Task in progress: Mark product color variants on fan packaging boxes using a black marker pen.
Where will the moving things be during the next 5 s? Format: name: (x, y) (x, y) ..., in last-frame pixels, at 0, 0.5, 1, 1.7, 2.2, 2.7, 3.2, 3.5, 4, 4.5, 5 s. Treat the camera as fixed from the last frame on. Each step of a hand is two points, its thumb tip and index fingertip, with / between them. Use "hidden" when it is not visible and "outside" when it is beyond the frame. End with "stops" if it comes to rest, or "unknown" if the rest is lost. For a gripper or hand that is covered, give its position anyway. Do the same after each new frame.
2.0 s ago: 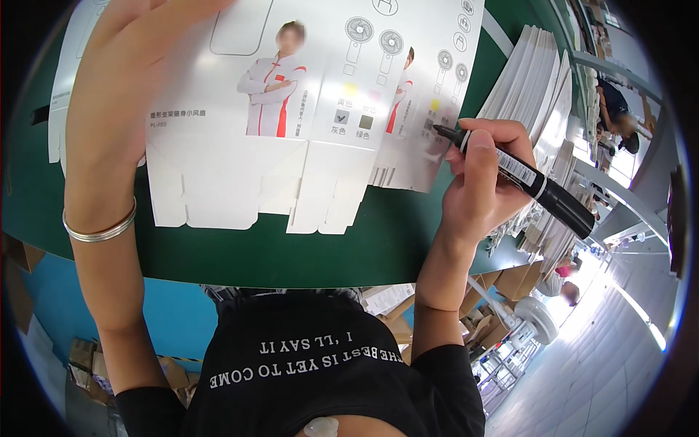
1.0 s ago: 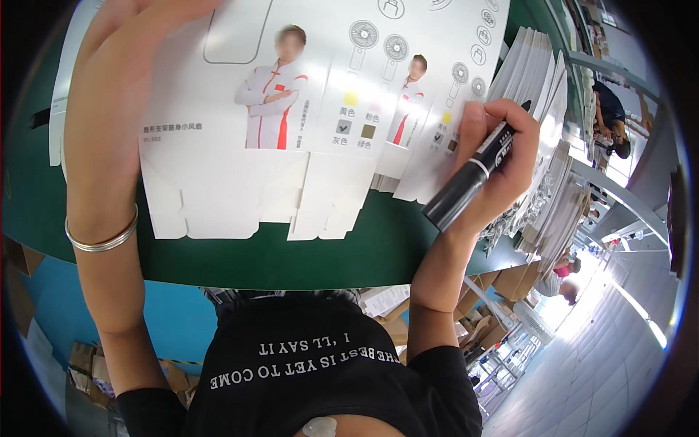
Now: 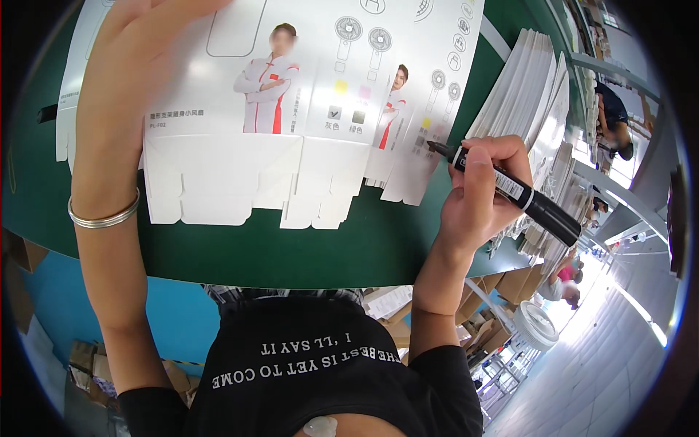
black marker pen: (509, 189) (523, 193) (523, 192) (502, 179) (509, 177) (480, 159) (477, 179) (537, 176) (515, 155) (494, 158) (506, 191)
stack of flat white fan boxes: (268, 104) (266, 107) (291, 108) (273, 102) (270, 103) (272, 114) (281, 113) (271, 100) (271, 109) (280, 108) (283, 97)
right hand: (469, 147)/(474, 154) (500, 136)/(493, 133) (487, 122)/(517, 132) (465, 136)/(472, 148) (488, 126)/(487, 131) (459, 103)/(481, 101) (461, 113)/(493, 98) (510, 124)/(499, 111) (469, 120)/(473, 127) (464, 96)/(486, 91) (502, 122)/(507, 82)

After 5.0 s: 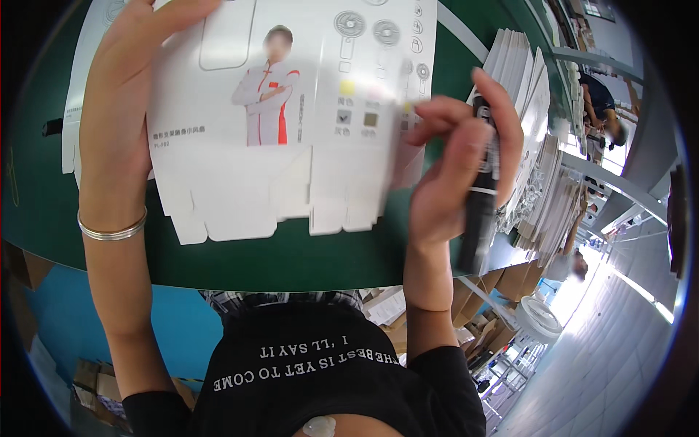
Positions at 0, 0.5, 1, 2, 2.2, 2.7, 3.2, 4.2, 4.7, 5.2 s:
black marker pen: (482, 180) (490, 148) (501, 149) (479, 180) (471, 181) (477, 164) (481, 162) (497, 172) (472, 162) (457, 150)
stack of flat white fan boxes: (275, 111) (266, 117) (267, 120) (276, 111) (278, 120) (264, 120) (263, 125) (266, 115) (267, 127) (267, 132)
left hand: (217, 10)/outside (237, 8)/outside (247, 5)/outside (134, 34)/(177, 8) (135, 29)/outside (246, 1)/outside (244, 4)/outside (232, 5)/outside (252, 9)/outside outside
right hand: (471, 118)/(475, 82) (446, 120)/(447, 126) (469, 106)/(468, 99) (451, 123)/(489, 120) (439, 121)/(476, 107) (433, 134)/(438, 140) (452, 124)/(453, 129) (488, 139)/(468, 99) (427, 130)/(434, 137) (417, 110)/(444, 100)

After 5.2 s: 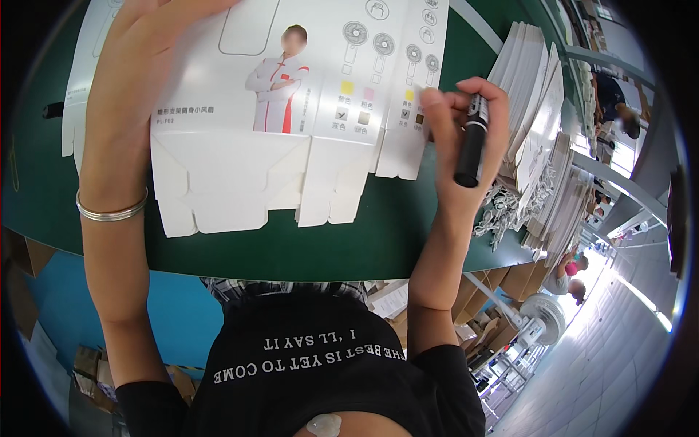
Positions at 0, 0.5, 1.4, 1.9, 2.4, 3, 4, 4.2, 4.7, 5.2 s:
black marker pen: (473, 138) (505, 174) (491, 146) (492, 138) (523, 170) (491, 136) (521, 175) (489, 150) (493, 142) (497, 146)
stack of flat white fan boxes: (275, 107) (324, 35) (276, 105) (279, 102) (275, 103) (272, 105) (270, 111) (269, 105) (271, 109) (280, 102)
right hand: (433, 94)/(461, 86) (469, 131)/(506, 131) (451, 109)/(455, 115) (453, 91)/(476, 87) (504, 120)/(499, 80) (442, 107)/(450, 105) (494, 121)/(494, 91) (449, 116)/(448, 107) (445, 110)/(449, 99) (451, 96)/(483, 95)

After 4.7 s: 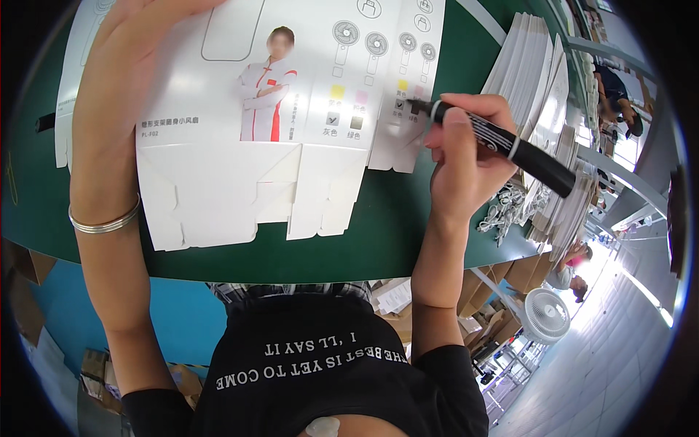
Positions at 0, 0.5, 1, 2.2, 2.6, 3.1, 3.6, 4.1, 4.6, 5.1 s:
black marker pen: (498, 141) (502, 146) (506, 149) (508, 158) (486, 157) (506, 142) (489, 134) (468, 134) (491, 172) (491, 141)
stack of flat white fan boxes: (262, 114) (272, 105) (260, 106) (279, 110) (287, 112) (273, 104) (269, 111) (266, 108) (288, 115) (257, 108)
left hand: outside outside outside (147, 20)/(186, 2) (157, 23)/outside outside outside outside (141, 27)/outside outside
right hand: (448, 108)/(452, 95) (453, 92)/(487, 91) (478, 102)/(467, 73) (463, 101)/(497, 99) (440, 104)/(475, 98) (459, 103)/(459, 100) (431, 103)/(438, 104) (434, 83)/(458, 73) (460, 119)/(475, 96) (436, 102)/(442, 109)

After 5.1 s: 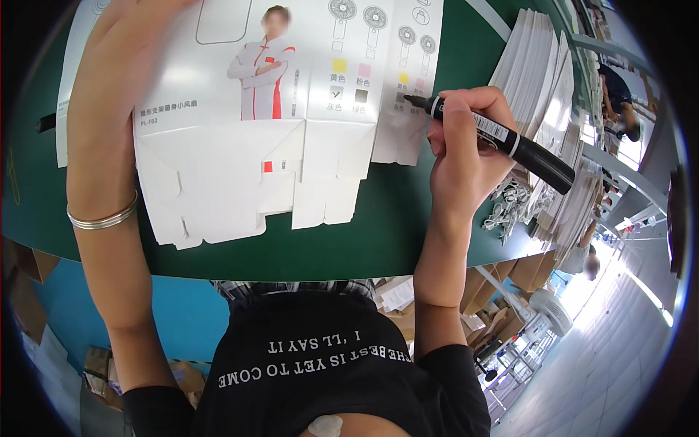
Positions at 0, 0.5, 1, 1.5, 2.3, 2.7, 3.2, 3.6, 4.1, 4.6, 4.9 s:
black marker pen: (497, 138) (505, 145) (492, 168) (515, 149) (496, 142) (484, 125) (491, 166) (509, 163) (485, 145) (480, 142) (487, 136)
stack of flat white fan boxes: (260, 104) (261, 106) (276, 106) (259, 99) (255, 109) (256, 108) (269, 102) (244, 95) (251, 101) (252, 101) (257, 103)
left hand: outside outside outside outside outside outside (147, 2)/outside outside outside outside outside
right hand: (442, 98)/(448, 105) (459, 79)/(468, 74) (444, 102)/(485, 102) (481, 100)/(465, 87) (441, 76)/(463, 68) (424, 76)/(456, 67) (446, 97)/(492, 94) (480, 90)/(466, 67) (423, 100)/(431, 110) (438, 76)/(458, 68) (448, 75)/(467, 73)

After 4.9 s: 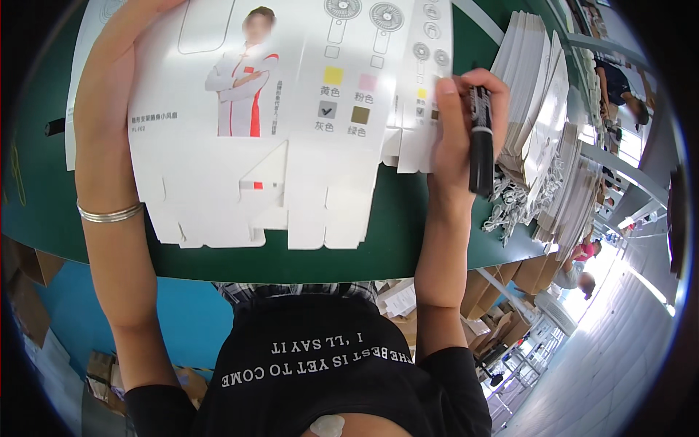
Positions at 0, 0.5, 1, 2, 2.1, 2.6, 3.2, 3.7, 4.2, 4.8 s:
black marker pen: (481, 138) (498, 178) (471, 140) (467, 122) (479, 128) (515, 207) (374, 293) (478, 241) (505, 234) (482, 97)
stack of flat white fan boxes: (260, 111) (266, 113) (250, 112) (257, 115) (259, 111) outside (281, 190) (81, 43) (105, 33) (105, 33)
left hand: (154, 3)/outside (134, 15)/outside outside outside (149, 4)/outside (275, 13)/outside (272, 263)/(250, 222) (63, 93)/(74, 69) (184, 43)/(141, 1) (290, 49)/(225, 20)
right hand: (441, 80)/(460, 78) (503, 119)/(487, 84) (408, 99)/(418, 114) (419, 83)/(455, 62) (437, 85)/(471, 68) (505, 153)/(524, 119) (320, 261)/(406, 213) (466, 198)/(522, 168) (512, 213)/(493, 155) (418, 65)/(423, 71)

